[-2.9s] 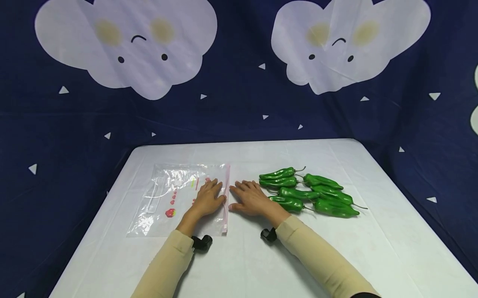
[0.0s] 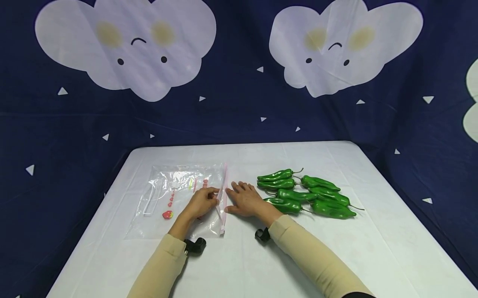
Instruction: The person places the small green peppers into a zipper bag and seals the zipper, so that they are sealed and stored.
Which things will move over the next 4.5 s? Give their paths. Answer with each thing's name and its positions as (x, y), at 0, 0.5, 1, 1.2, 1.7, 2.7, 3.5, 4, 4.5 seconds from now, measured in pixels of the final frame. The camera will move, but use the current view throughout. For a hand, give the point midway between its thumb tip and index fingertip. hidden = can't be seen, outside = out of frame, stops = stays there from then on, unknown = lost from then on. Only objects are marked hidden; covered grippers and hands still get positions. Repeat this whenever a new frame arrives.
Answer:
left hand: (219, 196) (219, 195) (218, 193) (218, 192) (215, 191) (211, 187) (209, 186) (208, 185) (206, 182)

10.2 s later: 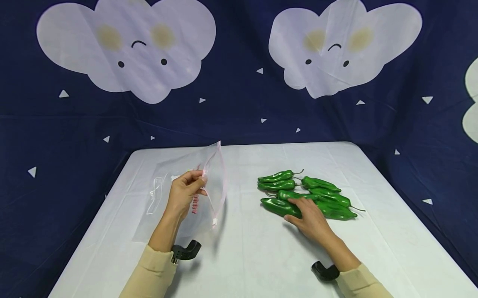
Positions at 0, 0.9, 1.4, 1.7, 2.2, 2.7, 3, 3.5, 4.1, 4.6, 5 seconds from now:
small green pepper: (282, 208) (283, 209) (283, 212) (282, 206) (273, 195) (259, 188) (250, 184) (241, 181) (234, 179) (229, 178) (226, 178)
right hand: (288, 208) (294, 214) (295, 213) (295, 210) (286, 198) (272, 190) (263, 185) (253, 181) (245, 178) (239, 176) (236, 175)

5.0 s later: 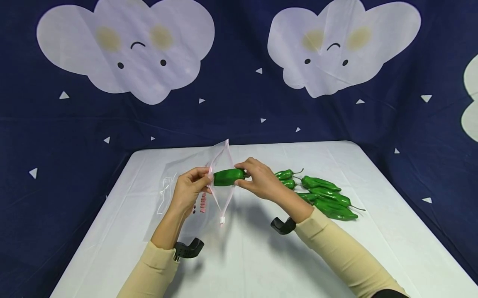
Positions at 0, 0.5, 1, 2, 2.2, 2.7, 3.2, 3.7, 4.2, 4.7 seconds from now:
small green pepper: (226, 178) (223, 178) (218, 180) (198, 200) stops
right hand: (236, 175) (231, 174) (224, 176) (223, 180) (227, 179) (242, 178) (262, 179) (282, 185) (296, 190) (302, 193)

